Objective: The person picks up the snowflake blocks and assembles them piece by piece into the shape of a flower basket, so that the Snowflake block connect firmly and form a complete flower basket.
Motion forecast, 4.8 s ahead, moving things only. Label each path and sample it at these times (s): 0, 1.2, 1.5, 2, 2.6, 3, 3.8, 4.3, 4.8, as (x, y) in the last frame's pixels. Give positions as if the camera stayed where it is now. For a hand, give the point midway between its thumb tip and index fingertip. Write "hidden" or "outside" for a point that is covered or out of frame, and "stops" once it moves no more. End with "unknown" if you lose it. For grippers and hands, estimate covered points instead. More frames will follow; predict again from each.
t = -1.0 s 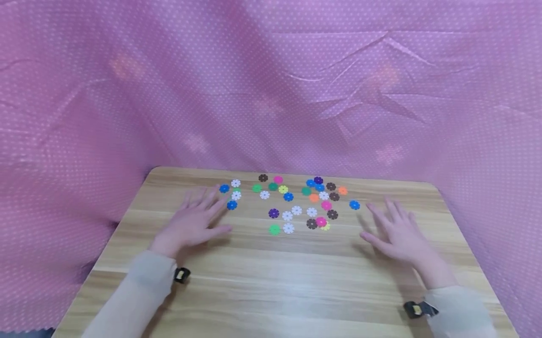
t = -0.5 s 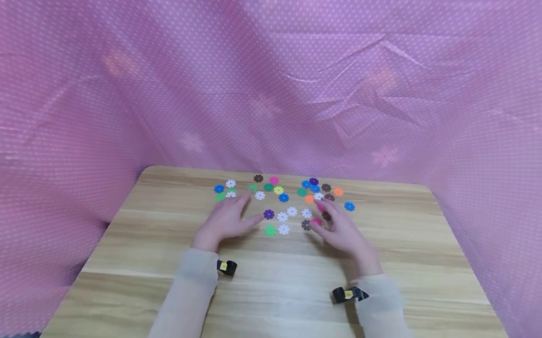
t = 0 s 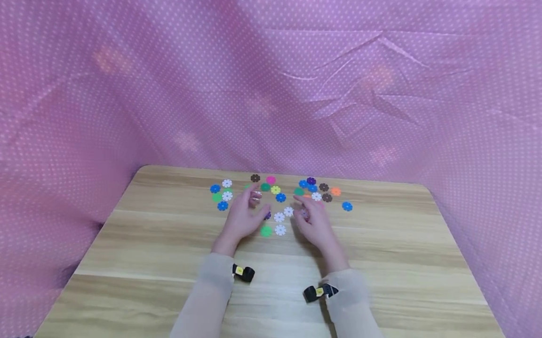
white snowflake block: (279, 217) (279, 206) (277, 205) (281, 207) stops
left hand: (262, 196) (272, 204) (274, 205) (276, 206) (277, 207) stops

